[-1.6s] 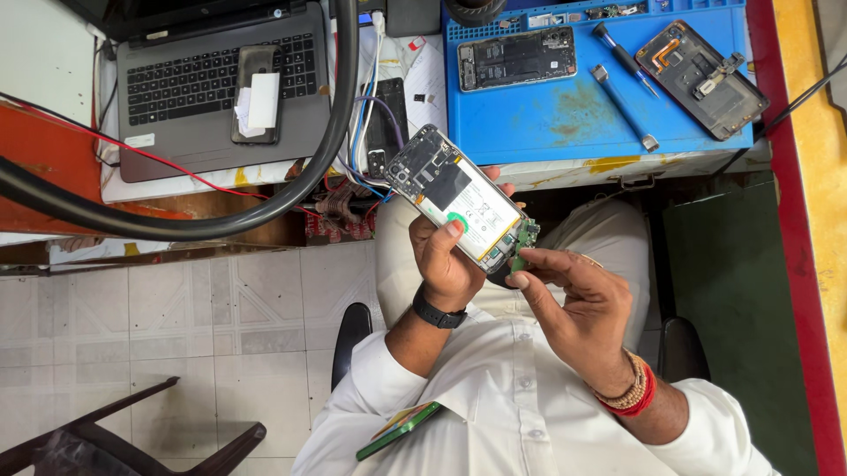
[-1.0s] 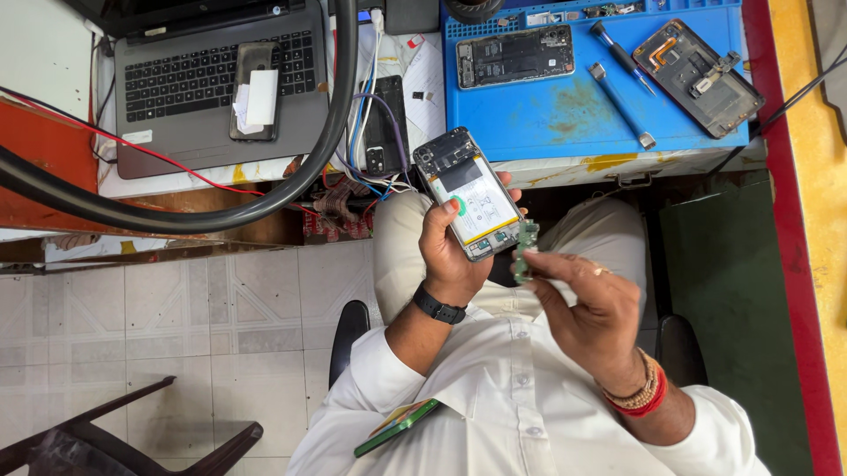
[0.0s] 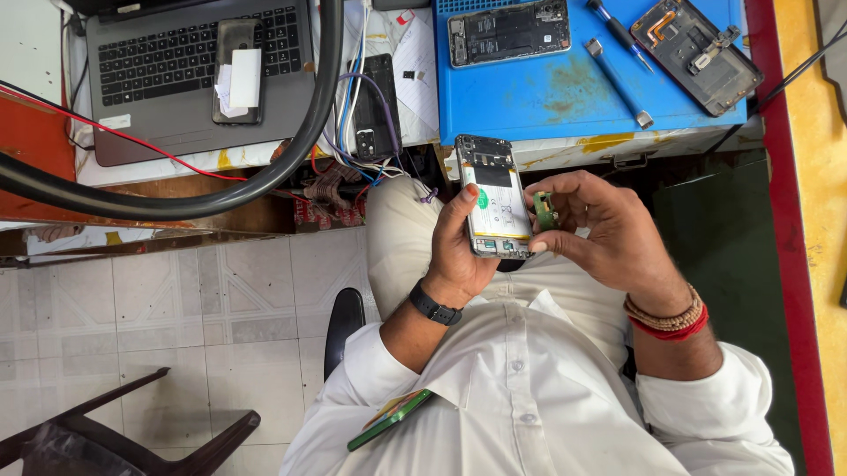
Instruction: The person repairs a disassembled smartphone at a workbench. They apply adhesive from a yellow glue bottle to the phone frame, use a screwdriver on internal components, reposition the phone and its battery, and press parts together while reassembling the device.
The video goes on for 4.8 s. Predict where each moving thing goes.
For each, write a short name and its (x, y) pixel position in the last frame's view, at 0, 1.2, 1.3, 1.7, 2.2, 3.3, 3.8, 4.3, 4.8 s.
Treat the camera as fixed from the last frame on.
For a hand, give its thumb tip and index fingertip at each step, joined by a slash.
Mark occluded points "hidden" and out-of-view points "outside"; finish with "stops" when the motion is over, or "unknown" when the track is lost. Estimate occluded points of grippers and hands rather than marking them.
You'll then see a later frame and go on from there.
opened smartphone with white battery: (494, 197) (486, 197) (486, 195) (477, 198) (467, 195) (415, 209) (405, 196) (398, 203) (424, 229)
small green circuit board: (544, 213) (541, 205) (537, 205) (532, 199) (502, 144) hidden hidden hidden hidden
yellow glue bottle: hidden hidden hidden hidden hidden outside outside (623, 83) (522, 238)
left hand: (468, 188)/(507, 182) (488, 213)/(478, 162) (496, 221)/(478, 159) (502, 229)/(470, 161) (490, 218)/(459, 164) (439, 222)/(414, 186) (427, 206)/(382, 175) (423, 215)/(391, 185) (448, 243)/(419, 208)
right hand: (531, 241)/(532, 192) (522, 223)/(525, 198) (520, 224)/(522, 198) (515, 221)/(516, 191) (520, 147)/(523, 115) outside outside (586, 131)/(621, 75) (508, 256)/(508, 222)

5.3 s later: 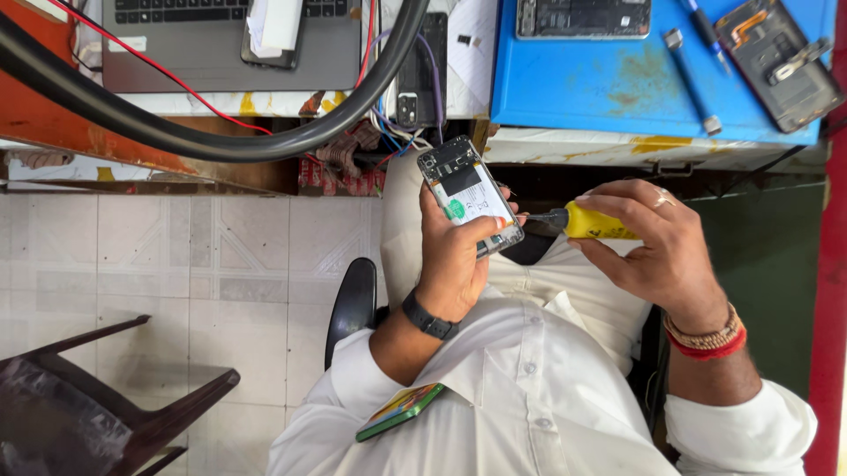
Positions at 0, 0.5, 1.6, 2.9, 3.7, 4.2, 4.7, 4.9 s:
opened smartphone with white battery: (470, 196) (502, 109) (509, 108) (495, 102) (495, 101) (494, 89) (493, 114) (495, 127)
yellow glue bottle: (596, 221) (660, 146) (642, 138) (743, 74) outside outside stops
blue metal pry tool: (692, 82) (692, 82) (692, 82) (692, 82) (692, 82) (692, 82) (689, 60) (629, 146)
left hand: (498, 223)/(463, 166) (534, 133)/(505, 78) (538, 129)/(510, 81) (527, 133)/(484, 72) (524, 131)/(484, 61) (520, 125)/(484, 60) (520, 140)/(490, 84) (526, 149)/(494, 96)
right hand: (576, 238)/(581, 200) (632, 172)/(645, 119) (625, 159)/(631, 114) (746, 71)/(799, 18) outside outside (690, 87)/(711, 84) (619, 151)/(636, 135)

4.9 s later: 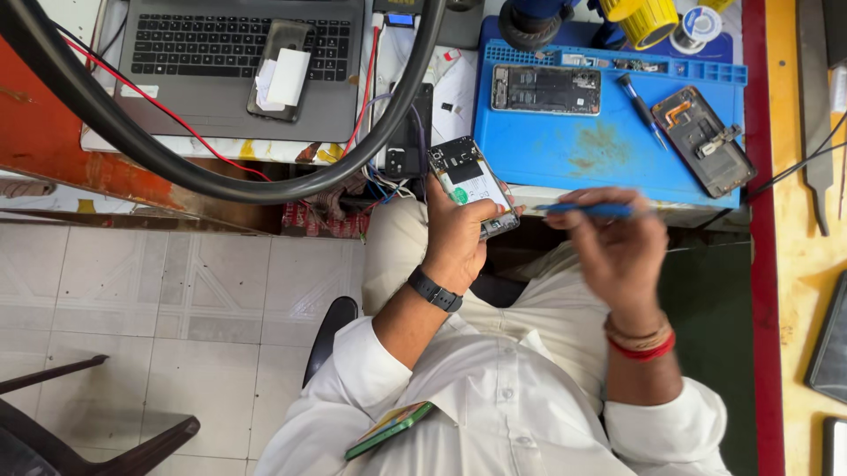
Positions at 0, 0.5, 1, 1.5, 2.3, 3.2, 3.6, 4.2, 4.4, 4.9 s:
opened smartphone with white battery: (472, 186) (477, 189) (476, 191) (479, 194) (477, 195) (486, 202) (496, 202) (498, 198) (497, 197) (488, 199)
blue metal pry tool: (585, 209) (557, 253) (566, 254) (568, 254) (544, 270) (566, 256) (594, 257) (581, 257) (586, 251) (553, 276)
left hand: (499, 207)/(471, 160) (507, 212)/(479, 166) (505, 216)/(476, 166) (507, 217)/(476, 170) (508, 217)/(479, 173) (517, 223)/(490, 176) (526, 229)/(496, 176) (527, 229)/(495, 170) (526, 229)/(496, 170) (515, 221)/(490, 177)
right hand: (577, 212)/(590, 200) (534, 241)/(548, 239) (548, 235)/(558, 234) (543, 237)/(555, 236) (532, 247)/(540, 247) (542, 241)/(558, 244) (568, 240)/(586, 242) (555, 243)/(573, 243) (557, 240)/(577, 237) (536, 253)/(548, 257)

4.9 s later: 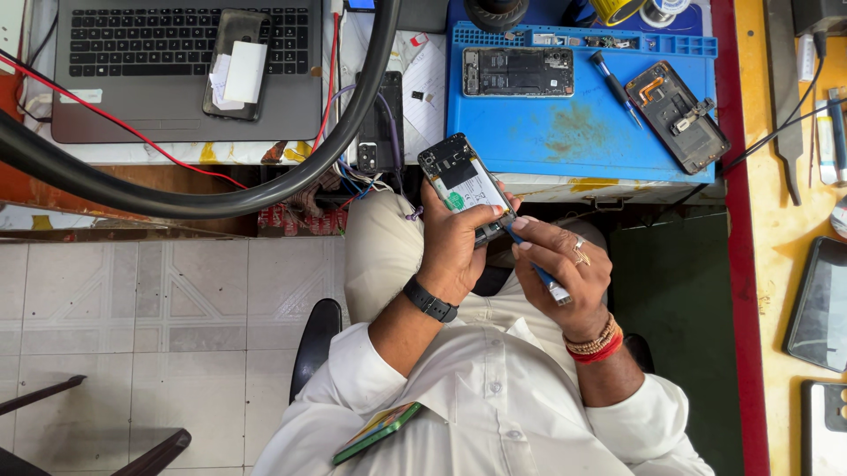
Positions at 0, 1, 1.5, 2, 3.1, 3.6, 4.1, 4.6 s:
opened smartphone with white battery: (466, 188) (464, 188) (466, 189) (543, 212) (476, 206) (436, 222) (443, 263) (478, 283)
small green circuit board: hidden hidden hidden hidden hidden (495, 279) (477, 340) (495, 360)
blue metal pry tool: (537, 264) (539, 287) (548, 264) (783, 123) (672, 63) stops
left hand: (496, 209)/(467, 164) (494, 213)/(466, 163) (493, 217)/(462, 159) (560, 264)/(530, 163) (419, 185)/(480, 152) (416, 221)/(425, 169) (414, 259)/(433, 202) (429, 295)/(466, 214)
right hand: (519, 241)/(531, 244) (516, 247)/(526, 251) (526, 243)/(536, 243) (764, 121)/(777, 122) (540, 216)/(533, 183) (500, 277)/(503, 249) (493, 339)/(498, 327) (523, 347)/(513, 360)

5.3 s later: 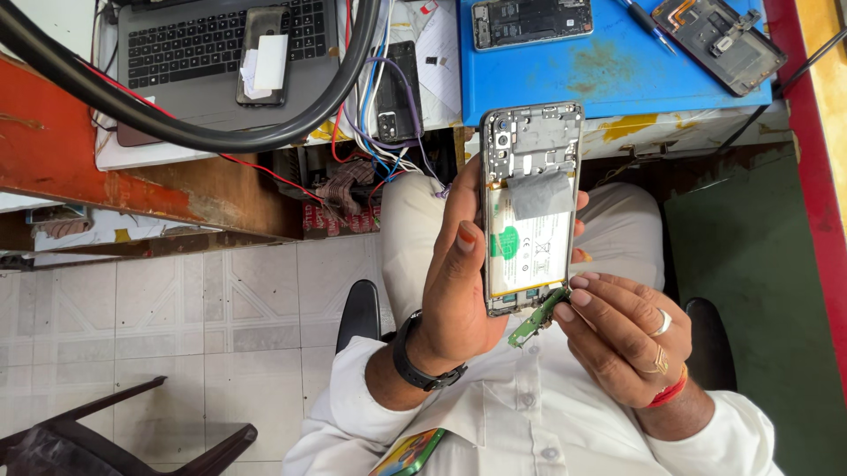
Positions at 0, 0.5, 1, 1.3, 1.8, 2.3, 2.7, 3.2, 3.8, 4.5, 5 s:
opened smartphone with white battery: (529, 208) (514, 207) (511, 208) (514, 211) (520, 211) (516, 211) (499, 210) (500, 212) (517, 217) (525, 221) (502, 218)
small green circuit board: (539, 317) (526, 303) (524, 294) (521, 290) (525, 292) (525, 286) (519, 281) (523, 276) (529, 282) (543, 273) (528, 260)
left hand: (457, 235)/(505, 147) (448, 221)/(495, 155) (449, 213)/(490, 155) (455, 220)/(494, 153) (462, 213)/(503, 164) (473, 202)/(502, 154) (459, 202)/(502, 171) (459, 202)/(515, 180) (520, 234)/(529, 190) (551, 258)/(528, 199) (531, 242)/(511, 192)
right hand: (564, 297)/(562, 304) (553, 286)/(552, 292) (556, 285)/(552, 288) (552, 291)/(549, 290) (562, 285)/(553, 286) (555, 289)/(554, 286) (540, 285)/(540, 283) (539, 279)/(561, 270) (556, 274)/(567, 259) (572, 248)/(571, 243) (572, 252)/(566, 237)

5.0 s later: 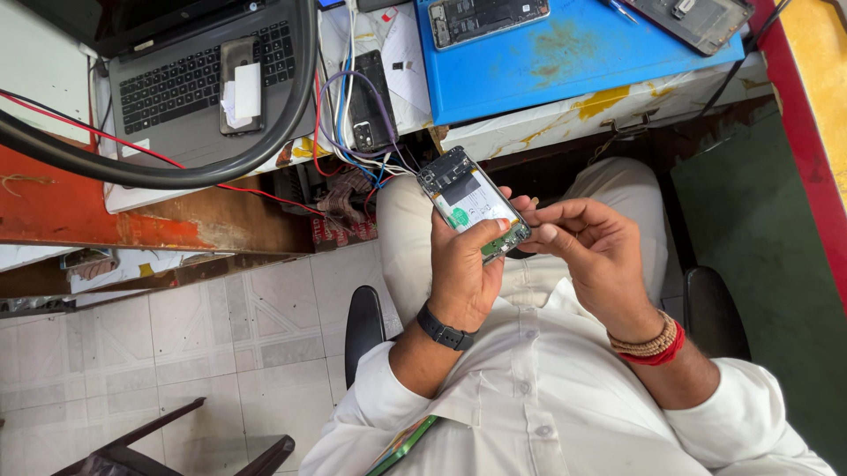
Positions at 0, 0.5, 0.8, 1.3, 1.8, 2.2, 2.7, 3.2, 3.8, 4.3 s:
opened smartphone with white battery: (474, 204) (504, 257) (513, 252) (486, 174) (521, 229) (522, 224) (497, 190) (464, 219) (455, 208) (457, 208)
small green circuit board: (504, 242) (516, 244) (525, 245) (543, 248) (552, 258) (560, 267) (570, 278) (494, 253) (504, 247) hidden
left hand: (503, 223)/(481, 178) (566, 312)/(520, 196) (584, 310)/(543, 198) (537, 222)/(493, 145) (603, 300)/(513, 165) (593, 301)/(516, 173) (544, 260)/(504, 178) (491, 239)/(470, 198) (495, 234)/(453, 191) (499, 237)/(455, 191)
right hand: (545, 228)/(539, 214) (671, 356)/(657, 342) (675, 372)/(667, 363) (579, 261)/(594, 240) (687, 360)/(685, 348) (686, 368)/(680, 363) (587, 292)/(617, 276) (510, 255)/(517, 224) (514, 251)/(513, 237) (524, 253)/(512, 244)

